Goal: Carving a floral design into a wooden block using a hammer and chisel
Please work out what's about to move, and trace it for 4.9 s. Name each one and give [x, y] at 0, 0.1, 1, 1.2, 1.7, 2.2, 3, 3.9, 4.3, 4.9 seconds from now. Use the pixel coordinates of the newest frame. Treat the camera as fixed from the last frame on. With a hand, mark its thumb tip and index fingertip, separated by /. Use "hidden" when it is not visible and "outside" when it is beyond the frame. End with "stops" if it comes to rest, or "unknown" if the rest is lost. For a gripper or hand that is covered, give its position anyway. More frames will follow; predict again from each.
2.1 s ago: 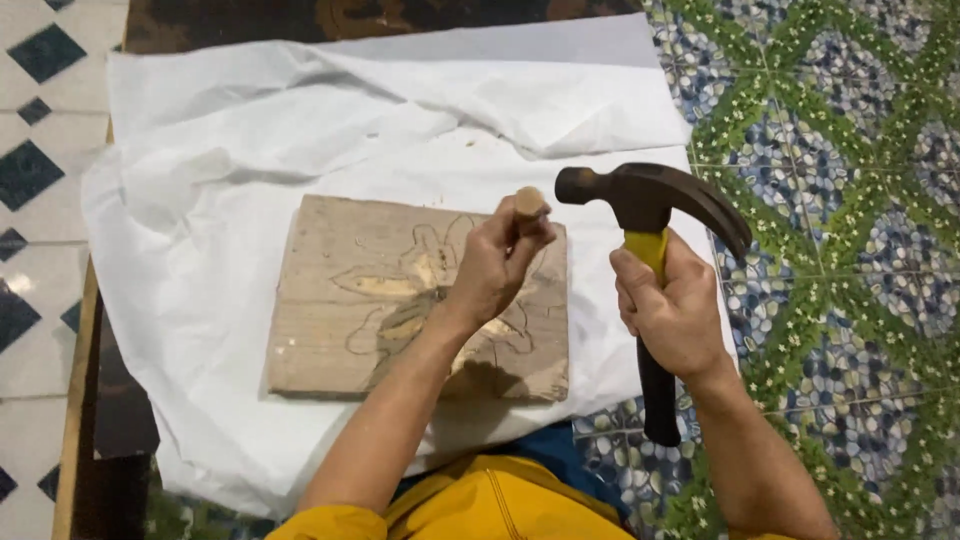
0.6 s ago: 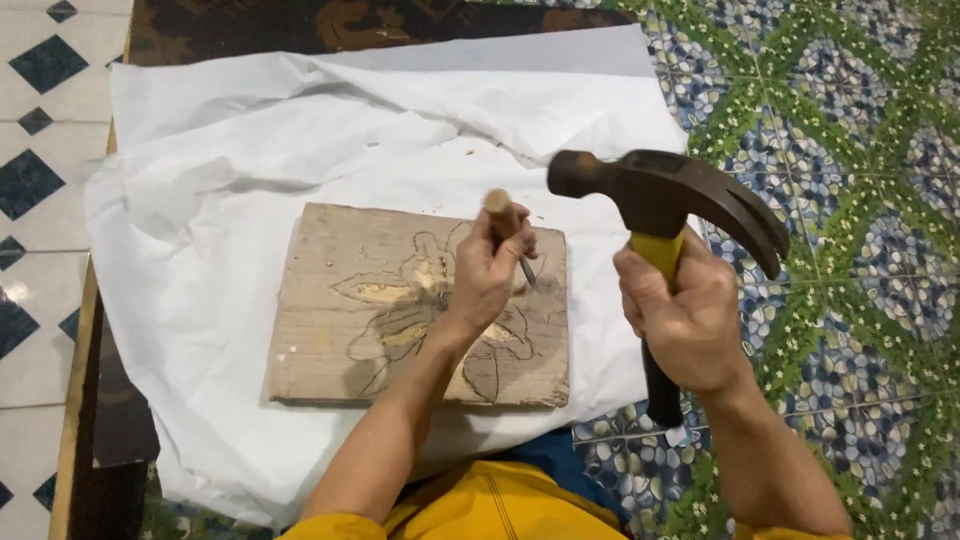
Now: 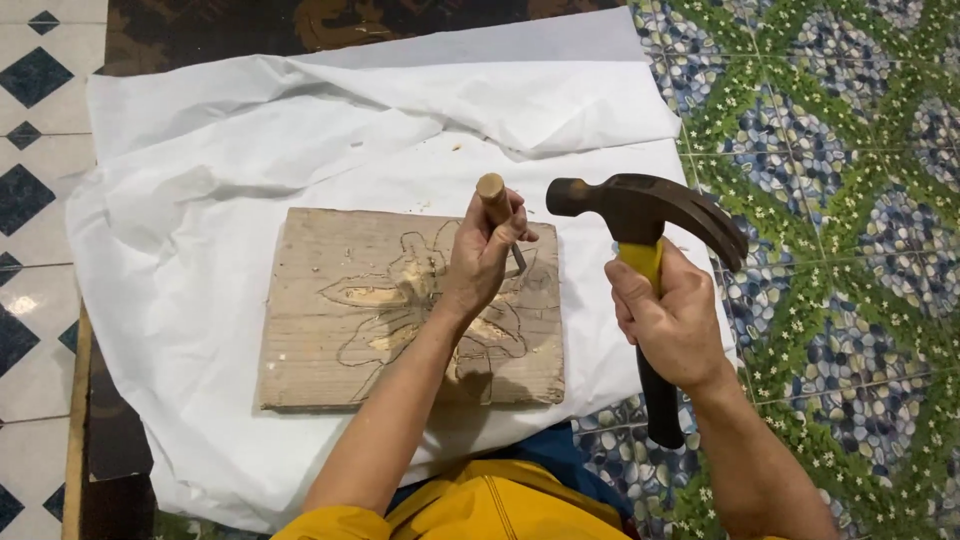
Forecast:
claw hammer with yellow and black handle: [639, 261] [637, 261] [630, 261] [627, 260] [622, 259] [588, 254] [574, 248] [525, 221] [563, 215] [616, 294]
wooden-handled chisel: [502, 220] [503, 220] [502, 223] [501, 224] [478, 227] [490, 232] [478, 230] [488, 232] [490, 232] [481, 237]
left hand: [522, 212]/[523, 200] [523, 212]/[524, 198] [519, 215]/[520, 202] [519, 214]/[520, 201] [486, 208]/[487, 200] [513, 225]/[510, 215] [492, 218]/[490, 206] [506, 230]/[501, 230] [508, 229]/[505, 224] [496, 225]/[495, 216]
right hand: [620, 265]/[613, 282] [620, 264]/[613, 281] [608, 265]/[603, 286] [607, 264]/[603, 286] [601, 263]/[597, 287] [569, 258]/[576, 277] [556, 253]/[555, 258] [510, 239]/[522, 245] [530, 224]/[530, 245] [595, 296]/[596, 300]

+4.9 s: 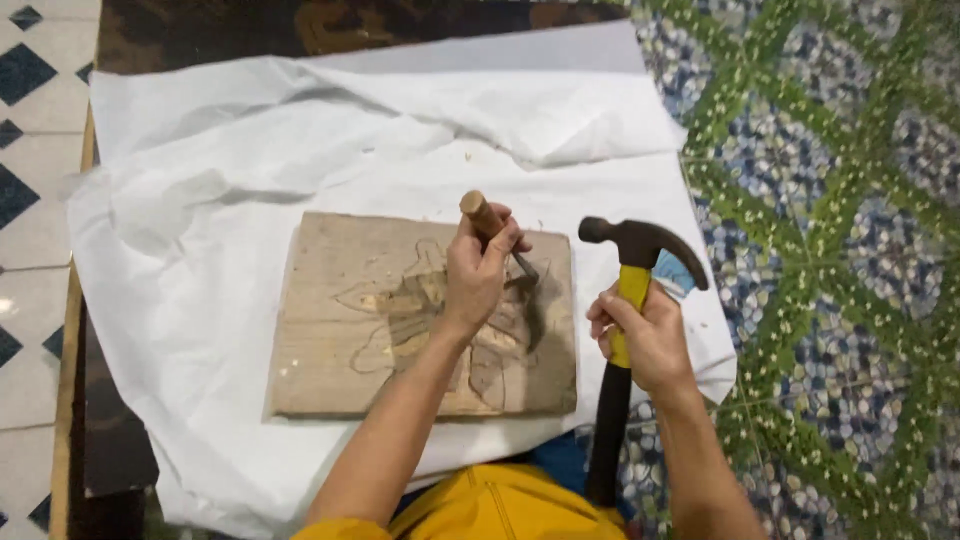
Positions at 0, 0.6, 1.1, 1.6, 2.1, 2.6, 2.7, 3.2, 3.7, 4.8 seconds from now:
claw hammer with yellow and black handle: [631, 293] [585, 310] [611, 308] [611, 310] [620, 301] [719, 239] [658, 236] [609, 222] [667, 240] [639, 246]
wooden-handled chisel: [497, 234] [496, 214] [503, 214] [507, 214] [510, 223] [524, 221] [529, 223] [531, 223] [496, 217] [520, 227]
wooden block with flower carving: [429, 318] [407, 317] [412, 310] stops
left hand: [512, 223]/[511, 213] [515, 199]/[510, 185] [522, 195]/[520, 196] [526, 196]/[522, 199] [538, 211]/[528, 210] [556, 223]/[547, 212] [565, 220]/[551, 218] [561, 230]/[552, 217] [521, 199]/[513, 201] [556, 222]/[542, 228]
right hand: [610, 295]/[611, 299] [568, 308]/[565, 302] [598, 301]/[584, 303] [596, 304]/[585, 305] [607, 299]/[598, 310] [673, 234]/[685, 207] [620, 240]/[610, 230] [590, 237]/[595, 242] [647, 239]/[638, 263] [619, 247]/[615, 258]

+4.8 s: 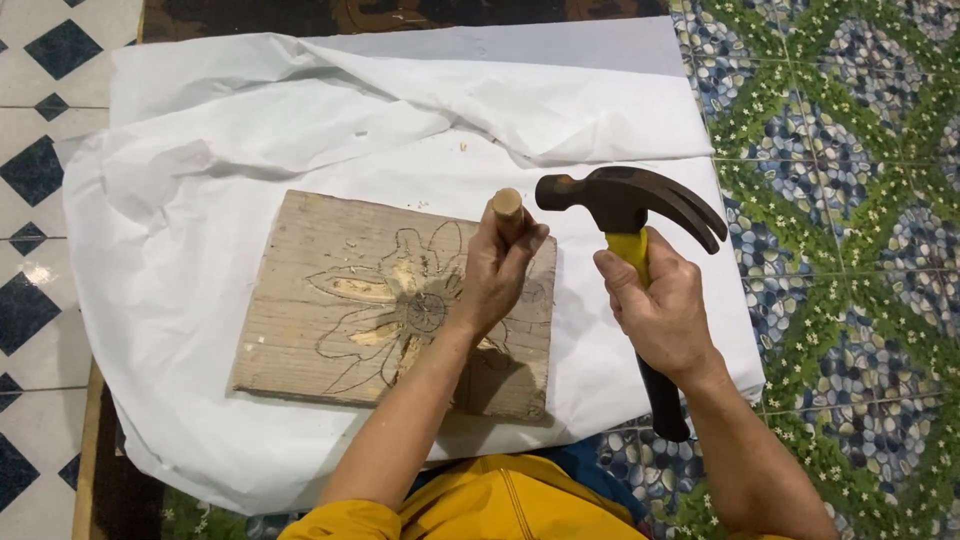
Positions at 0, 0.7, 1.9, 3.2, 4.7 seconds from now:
claw hammer with yellow and black handle: [627, 252] [635, 250] [655, 261] [705, 248] [602, 247]
left hand: [546, 226]/[532, 231] [536, 223]/[526, 223] [552, 223]/[538, 231] [537, 206]/[528, 212] [540, 226]/[530, 229]
right hand: [607, 252]/[604, 264] [598, 260]/[604, 276] [632, 258]/[629, 287] [666, 239]/[660, 264] [585, 258]/[569, 235]

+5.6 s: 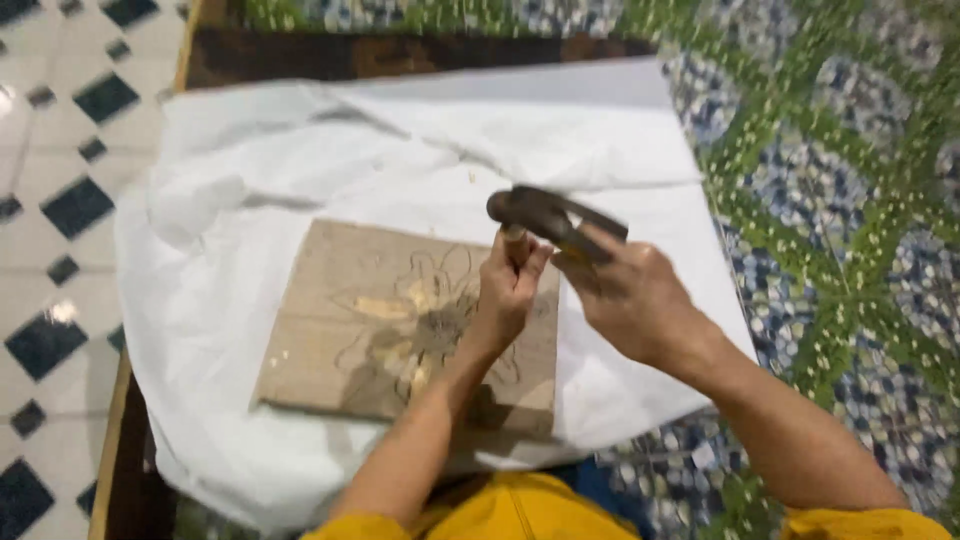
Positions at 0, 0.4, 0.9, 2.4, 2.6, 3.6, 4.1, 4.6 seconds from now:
claw hammer with yellow and black handle: [578, 252] [636, 241] [558, 233] [576, 236] stops
wooden-handled chisel: [516, 251] [458, 234] [354, 237] [370, 253] [375, 253] [267, 316] [267, 305] [273, 296]
wooden block with flower carving: [418, 326] [418, 326] [418, 326] [418, 326] [418, 326] [410, 312] [412, 301] [413, 294]
blue sandpaper piece: [636, 282] [636, 282] [636, 282] [642, 243] [648, 244] [542, 321] [530, 285] [528, 291]
left hand: [546, 248]/[537, 250] [464, 210]/[460, 214] [398, 228]/[383, 220] [420, 234]/[408, 228] [419, 231]/[412, 226] [305, 290]/[278, 289] [304, 292]/[276, 292] [311, 272]/[289, 272]
right hand: [563, 268]/[571, 276] [623, 241]/[613, 255] [544, 225]/[557, 217] [669, 244]/[671, 243] [678, 247]/[680, 246] [556, 313]/[556, 305] [534, 274]/[546, 272] [547, 276]/[560, 271]

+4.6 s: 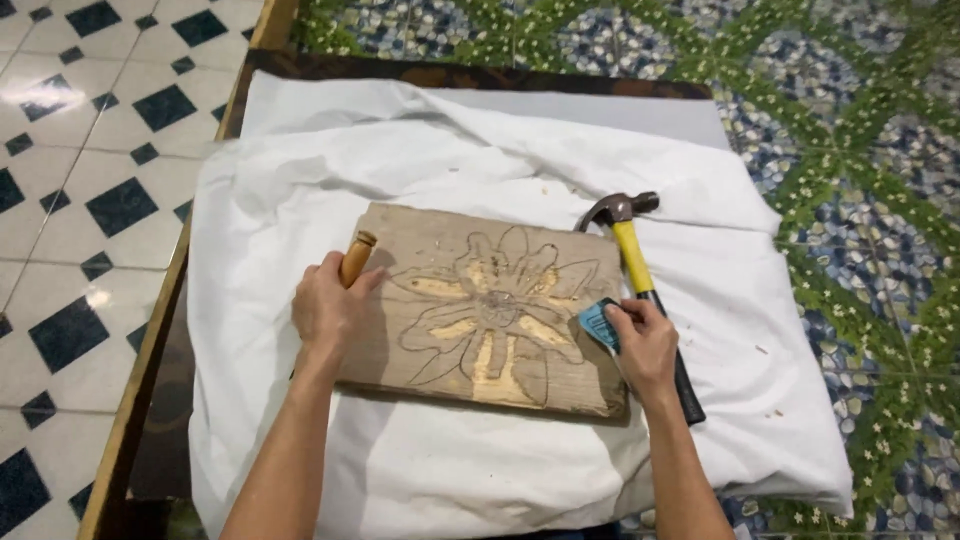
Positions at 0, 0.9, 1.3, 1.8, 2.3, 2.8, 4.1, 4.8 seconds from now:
wooden-handled chisel: [336, 293] [379, 272] [454, 233] [461, 261] [432, 268] [437, 269] stops
wooden block with flower carving: [480, 310] [485, 305] [485, 310] [463, 325] [450, 343] stops
blue sandpaper piece: [600, 324] [603, 319] [618, 339] [597, 345] [595, 335] [587, 339] [542, 368] [551, 339]
left hand: [377, 274]/[354, 271] [411, 263]/[400, 235] [484, 239]/[490, 223] [490, 244]/[485, 237] [483, 250]/[472, 239] [487, 249]/[477, 251] [485, 252]/[476, 258] [488, 253]/[477, 261]
right hand: [608, 311]/[619, 306] [603, 304]/[618, 289] [610, 309]/[614, 287] [605, 315]/[626, 309] [616, 355]/[588, 318] [585, 349]/[574, 322] [567, 359]/[527, 355] [577, 338]/[558, 329]

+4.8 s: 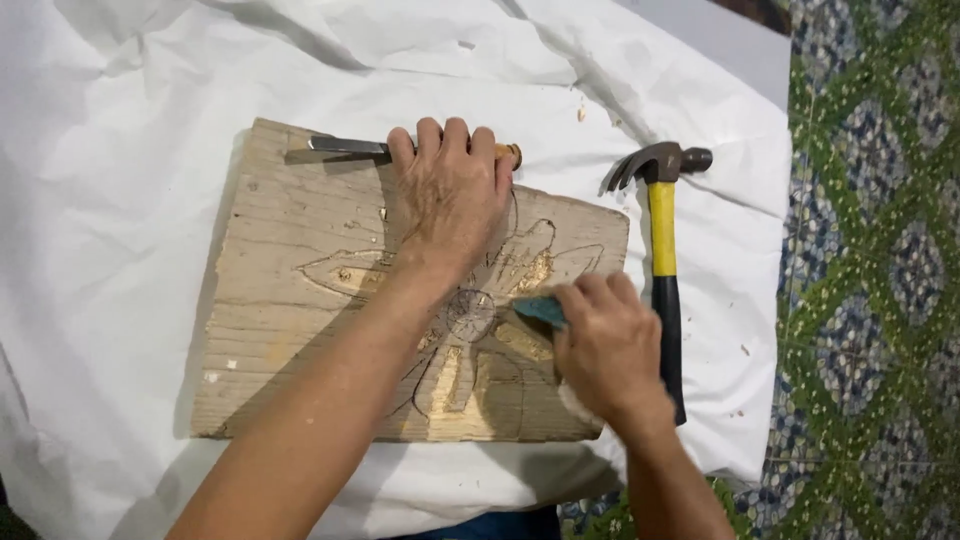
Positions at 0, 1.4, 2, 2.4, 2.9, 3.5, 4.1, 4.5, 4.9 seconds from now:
blue sandpaper piece: [542, 309] [574, 329] [581, 315] [587, 311] [566, 320] [566, 325] [564, 332] [569, 322] [543, 322]
right hand: [574, 318]/[554, 296] [574, 321]/[560, 306] [582, 312]/[565, 297] [571, 302]/[555, 293] [572, 319]/[551, 304] [563, 316]/[545, 304] [569, 320]/[556, 302] [552, 314]/[556, 296] [525, 317]/[535, 297]

